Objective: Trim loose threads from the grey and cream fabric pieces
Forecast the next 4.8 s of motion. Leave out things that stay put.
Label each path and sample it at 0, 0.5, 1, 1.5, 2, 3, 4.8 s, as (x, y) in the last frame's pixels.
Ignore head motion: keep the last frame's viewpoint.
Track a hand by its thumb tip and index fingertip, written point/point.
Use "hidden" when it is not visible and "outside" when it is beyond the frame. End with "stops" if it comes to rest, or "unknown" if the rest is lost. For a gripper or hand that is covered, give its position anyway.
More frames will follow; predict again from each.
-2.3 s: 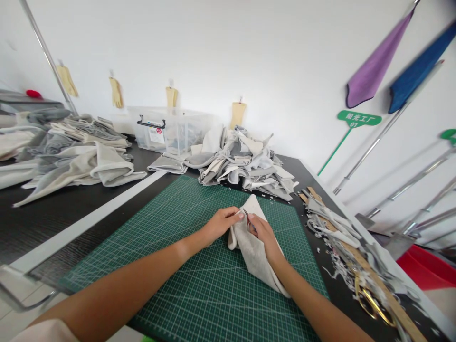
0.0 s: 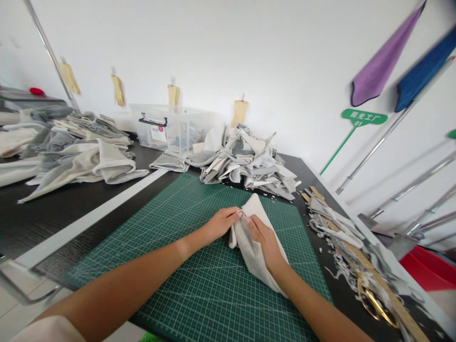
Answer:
grey and cream fabric piece: (255, 250) (255, 250) (255, 249) (255, 250) (254, 250) (273, 239) (297, 211)
small blue thread snips: (246, 216) (246, 216) (245, 216) (246, 216) (252, 213) (294, 213) (429, 216)
left hand: (242, 213)/(242, 222) (242, 214)/(240, 224) (243, 214)/(239, 225) (243, 215)/(238, 226) (244, 214)/(240, 224) (257, 156)/(266, 162) (219, 138)/(222, 142)
right hand: (249, 220)/(250, 231) (249, 220)/(249, 231) (249, 221)/(248, 231) (250, 220)/(249, 231) (255, 215)/(252, 224) (274, 207)/(280, 217) (412, 209)/(393, 217)

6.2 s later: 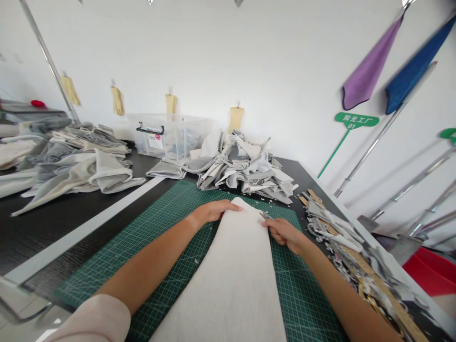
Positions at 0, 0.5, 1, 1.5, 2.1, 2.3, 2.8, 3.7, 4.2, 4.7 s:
grey and cream fabric piece: (232, 277) (231, 272) (238, 265) (242, 266) (242, 263) (242, 264) (242, 267) (238, 278) (238, 278) (237, 274)
small blue thread snips: (266, 217) (271, 214) (273, 212) (276, 211) (277, 211) (276, 210) (273, 207) (247, 204) stops
left hand: (243, 211)/(245, 212) (236, 201)/(239, 199) (232, 197)/(233, 195) (231, 195)/(232, 196) (229, 193)/(231, 194) (228, 192)/(230, 193) (231, 195)/(231, 195) (238, 201)/(238, 202) stops
right hand: (264, 222)/(277, 229) (267, 218)/(280, 228) (269, 217)/(280, 226) (272, 217)/(283, 226) (273, 216)/(282, 225) (272, 216)/(281, 224) (271, 210)/(273, 216) (242, 202)/(242, 206) stops

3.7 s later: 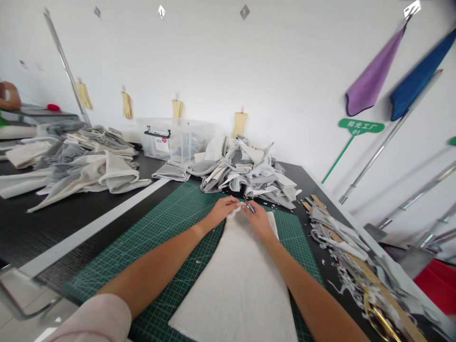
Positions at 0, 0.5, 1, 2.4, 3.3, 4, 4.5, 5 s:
right hand: (244, 205)/(245, 209) (245, 206)/(243, 208) (245, 206)/(243, 207) (245, 206)/(244, 210) (244, 207)/(244, 212) (244, 207)/(244, 212) (245, 207)/(244, 212) (254, 201)/(251, 209)

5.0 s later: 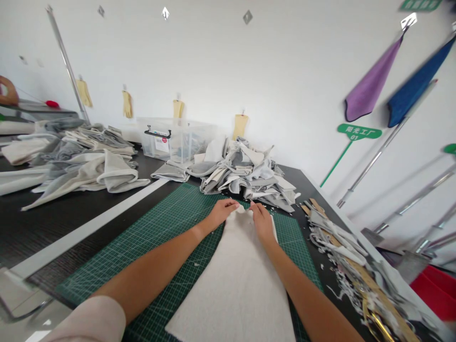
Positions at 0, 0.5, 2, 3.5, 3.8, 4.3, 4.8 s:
grey and cream fabric piece: (239, 280) (243, 278) (223, 271) (222, 268) (222, 267) (220, 270) (219, 273)
small blue thread snips: (253, 204) (267, 208) (272, 215) (281, 216) (279, 214) (277, 214) (275, 214)
left hand: (240, 205)/(241, 207) (237, 204)/(237, 205) (223, 197)/(223, 197) (219, 197)/(220, 197) (217, 196)/(218, 196) (212, 199)/(213, 197) (209, 200)/(210, 199)
right hand: (255, 204)/(251, 212) (264, 210)/(265, 211) (269, 218)/(272, 222) (273, 219)/(286, 223) (273, 217)/(285, 222) stops

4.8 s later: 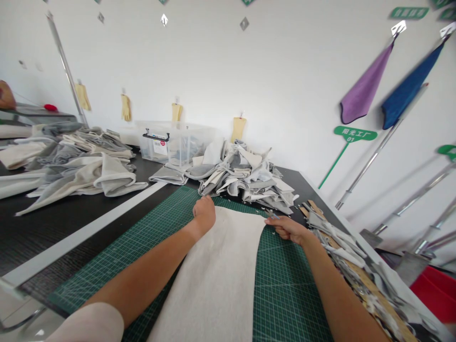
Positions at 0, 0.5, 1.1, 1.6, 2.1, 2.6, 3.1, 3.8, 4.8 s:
left hand: (207, 203)/(208, 202) (217, 205)/(220, 198) (229, 212)/(232, 209) (229, 212)/(231, 208) (227, 213)/(231, 209) (231, 218)/(234, 212) (259, 218)/(259, 213) (263, 221)/(262, 218) (262, 219)/(261, 218)
right hand: (268, 221)/(280, 225) (267, 221)/(276, 226) (267, 222)/(277, 226) (267, 222)/(276, 226) (267, 222)/(276, 226) (267, 223)/(274, 226) (268, 223)/(272, 224) stops

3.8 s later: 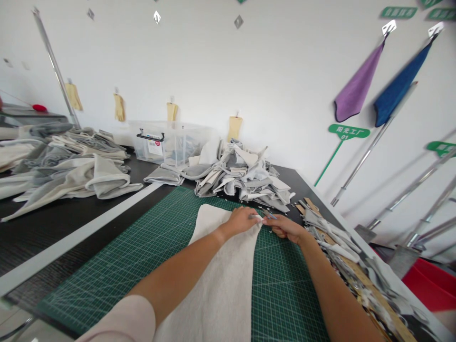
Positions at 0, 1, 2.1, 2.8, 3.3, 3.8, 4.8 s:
small blue thread snips: (269, 216) (267, 216) hidden (260, 212) (260, 212) stops
left hand: (260, 220)/(259, 217) (259, 218)/(258, 216) (255, 209)/(256, 211) stops

